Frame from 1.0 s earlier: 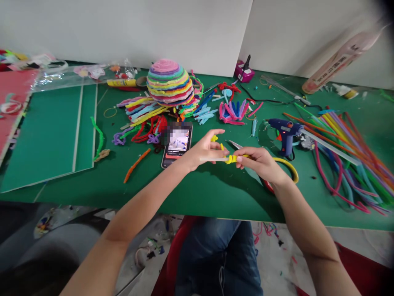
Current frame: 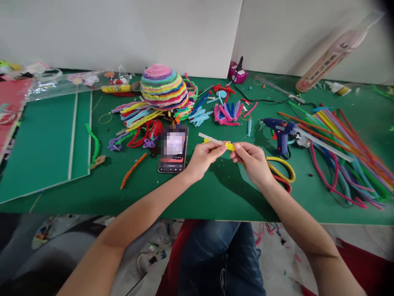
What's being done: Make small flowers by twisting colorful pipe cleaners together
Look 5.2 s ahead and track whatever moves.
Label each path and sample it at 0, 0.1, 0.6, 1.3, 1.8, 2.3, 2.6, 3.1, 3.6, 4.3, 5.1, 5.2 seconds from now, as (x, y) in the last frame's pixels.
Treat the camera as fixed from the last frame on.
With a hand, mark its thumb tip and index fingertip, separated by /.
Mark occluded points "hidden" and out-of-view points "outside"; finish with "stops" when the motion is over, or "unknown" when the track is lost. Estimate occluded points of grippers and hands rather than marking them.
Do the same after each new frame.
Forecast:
yellow pipe cleaner: (230, 146) (230, 147) (228, 148) (229, 149) (229, 148) (230, 147) (231, 151) (230, 150) (236, 148) (237, 137) (249, 135) (248, 136)
translucent glue stick: (214, 141) (215, 140) (213, 139) (213, 137) (212, 139) (212, 139) (216, 141) (221, 140) (236, 132) (247, 124) stops
left hand: (228, 147)/(229, 147) (227, 147)/(228, 147) (225, 147)/(226, 150) (225, 147)/(228, 148) (225, 147)/(227, 145) (226, 147)/(229, 147) (229, 150)/(234, 151) (226, 150)/(230, 152) (230, 154)/(224, 160) (169, 154)/(173, 143) (249, 140)/(240, 140) (248, 141)/(238, 142)
right hand: (234, 144)/(229, 150) (236, 143)/(229, 151) (233, 147)/(225, 151) (236, 147)/(226, 149) (232, 155)/(231, 149) (235, 154)/(231, 147) (235, 154)/(229, 151) (230, 154)/(229, 153) (243, 145)/(240, 152) (251, 138)/(244, 144) (252, 135)/(244, 140) (254, 135)/(244, 139)

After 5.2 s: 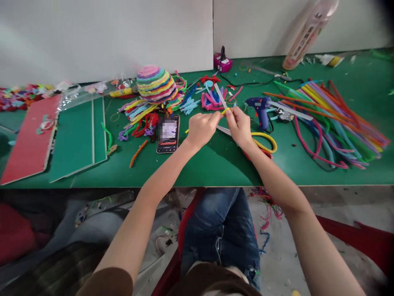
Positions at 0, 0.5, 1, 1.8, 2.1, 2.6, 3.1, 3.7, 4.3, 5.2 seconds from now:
yellow pipe cleaner: (225, 112) (215, 122) (218, 117) (215, 116) (216, 116) (217, 119) (216, 120) (216, 122) (214, 125) (215, 118)
translucent glue stick: (222, 99) (215, 119) hidden hidden hidden hidden (214, 119) (208, 131) (206, 133) (210, 128)
left hand: (223, 116)/(220, 120) (214, 118)/(213, 114) (214, 120)/(214, 117) (212, 119)/(219, 113) (213, 121)/(222, 112) (217, 117)/(223, 109) (218, 119)/(214, 116) (215, 122)/(215, 120) (212, 125)/(213, 126) (216, 123)/(213, 120)
right hand: (226, 109)/(224, 117) (218, 121)/(218, 119) (220, 122)/(220, 113) (219, 119)/(219, 117) (219, 119)/(220, 117) (217, 120)/(218, 122) (212, 123)/(217, 127) (218, 125)/(217, 124) (218, 125)/(214, 128) (215, 124)/(215, 121)

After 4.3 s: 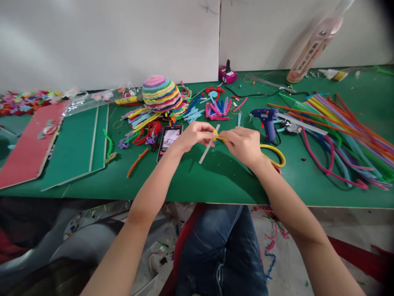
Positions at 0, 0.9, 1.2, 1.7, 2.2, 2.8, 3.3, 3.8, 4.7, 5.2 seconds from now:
yellow pipe cleaner: (219, 136) (220, 129) (223, 130) (221, 137) (221, 134) (226, 124) (225, 125) (227, 124) (219, 129) (221, 132)
translucent glue stick: (209, 144) (214, 139) (214, 142) (210, 143) (213, 141) (226, 123) (226, 124) (225, 125) (212, 137) (211, 137)
left hand: (216, 136)/(217, 137) (220, 135)/(218, 131) (221, 134)/(220, 131) (219, 134)/(218, 133) (222, 133)/(220, 132) (221, 128)/(220, 135) (221, 128)/(220, 135) (223, 130)/(224, 124) (219, 127)/(220, 129) (219, 132)/(219, 131)
right hand: (222, 136)/(218, 139) (220, 135)/(219, 131) (222, 135)/(221, 133) (225, 139)/(220, 141) (219, 138)/(222, 139) (227, 127)/(225, 131) (226, 129)/(225, 132) (226, 127)/(223, 129) (229, 130)/(219, 132) (229, 130)/(224, 131)

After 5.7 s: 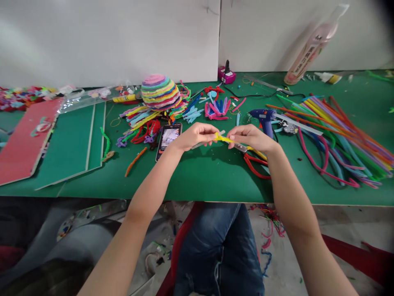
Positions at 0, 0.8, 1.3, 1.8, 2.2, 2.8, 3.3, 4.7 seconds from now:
yellow pipe cleaner: (223, 139) (209, 162) (209, 166) (222, 131) (214, 124) (221, 128) (222, 133) (223, 133)
translucent glue stick: (211, 140) (203, 169) (205, 178) (206, 151) (207, 135) hidden hidden hidden
left hand: (218, 138)/(220, 138) (202, 165)/(200, 168) (206, 174)/(207, 171) (221, 139)/(218, 142) (216, 125)/(217, 125) (218, 136)/(220, 129) (219, 139)/(217, 130) (218, 140)/(216, 136)
right hand: (229, 139)/(226, 141) (222, 142)/(219, 144) (217, 138)/(211, 138) (220, 130)/(221, 126) (228, 123)/(223, 121) (226, 129)/(222, 126) (224, 135)/(218, 132) (226, 134)/(222, 130)

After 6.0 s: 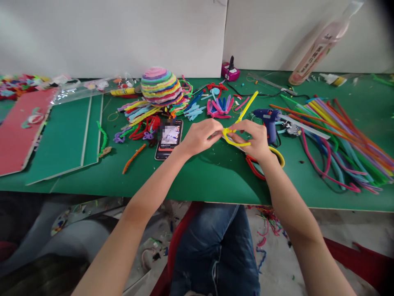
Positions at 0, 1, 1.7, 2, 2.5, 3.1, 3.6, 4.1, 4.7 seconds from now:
translucent glue stick: hidden hidden hidden (232, 124) (217, 140) (224, 124) (215, 140) (212, 143) (218, 136)
left hand: (221, 134)/(223, 132) (222, 134)/(227, 132) (220, 135)/(229, 131) (223, 132)/(227, 130) (228, 135)/(229, 130) (225, 126)/(221, 127) (226, 134)/(224, 132) (222, 135)/(222, 135) (222, 124)/(223, 124)
right hand: (230, 135)/(228, 132) (231, 133)/(230, 123) (228, 131)/(225, 131) (229, 127)/(227, 131) (224, 132)/(226, 134) (222, 133)/(222, 128) (225, 136)/(221, 136) (226, 134)/(223, 135) (227, 132)/(223, 128)

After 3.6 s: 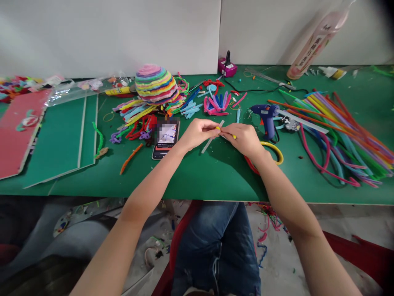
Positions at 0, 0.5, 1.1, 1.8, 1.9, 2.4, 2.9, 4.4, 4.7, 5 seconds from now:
yellow pipe cleaner: (220, 129) (221, 135) (223, 127) (226, 126) (227, 126) (224, 123) (220, 137) (223, 122) stops
translucent glue stick: (212, 137) (209, 141) (215, 134) (216, 133) (216, 133) (214, 130) hidden (215, 130) (215, 132) (214, 134)
left hand: (223, 131)/(221, 129) (219, 132)/(219, 132) (219, 121)/(219, 121) (223, 122)/(221, 123) (224, 124)/(223, 124) (221, 121)/(219, 122) unknown
right hand: (222, 133)/(218, 133) (223, 131)/(220, 133) (224, 129)/(220, 125) (226, 124)/(224, 133) (225, 122)/(226, 134) (233, 116)/(231, 122) (223, 136)/(215, 136) (224, 122)/(226, 125) (226, 125)/(227, 125) (225, 124)/(224, 126)

